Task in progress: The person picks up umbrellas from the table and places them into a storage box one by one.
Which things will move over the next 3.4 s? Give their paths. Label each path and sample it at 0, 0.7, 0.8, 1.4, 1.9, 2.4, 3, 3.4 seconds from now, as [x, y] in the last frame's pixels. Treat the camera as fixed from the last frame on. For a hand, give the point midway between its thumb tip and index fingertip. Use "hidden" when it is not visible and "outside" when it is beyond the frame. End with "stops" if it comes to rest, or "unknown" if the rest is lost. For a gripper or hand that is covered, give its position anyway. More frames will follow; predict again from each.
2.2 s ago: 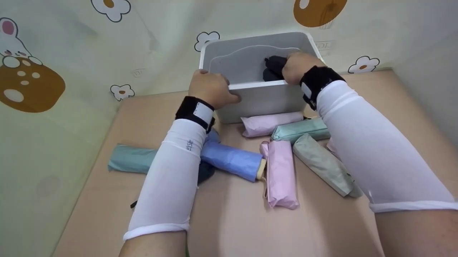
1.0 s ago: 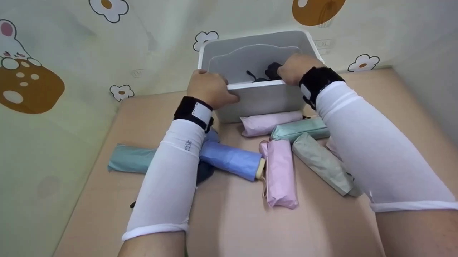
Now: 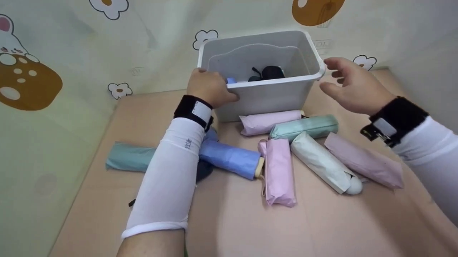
pale pink folded umbrella: [363, 161] [363, 161] [362, 161] [361, 163] [361, 163] [355, 142] [312, 62] hidden
right hand: [317, 76] [338, 153] [339, 155] [338, 160] [339, 160] [340, 139] [301, 62] unknown

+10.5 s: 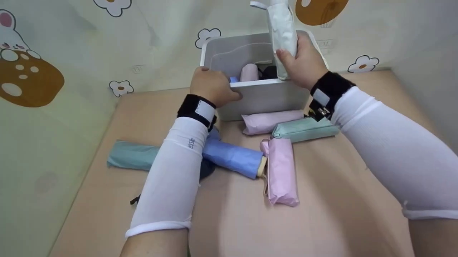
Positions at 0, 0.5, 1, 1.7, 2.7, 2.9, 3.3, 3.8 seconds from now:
pale gray-green umbrella with round handle: [283, 37] [283, 48] [279, 53] [273, 69] [270, 72] [268, 73] [263, 71] [263, 71]
right hand: [281, 45] [284, 47] [284, 51] [281, 58] [280, 63] stops

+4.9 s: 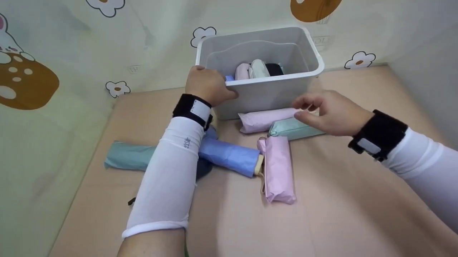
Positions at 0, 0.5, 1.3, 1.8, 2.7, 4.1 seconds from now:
mint green folded umbrella: [303, 126] [303, 126] [305, 131] [305, 133] [301, 99] hidden
right hand: [291, 115] [303, 141] [314, 137] [316, 139] [309, 111] unknown

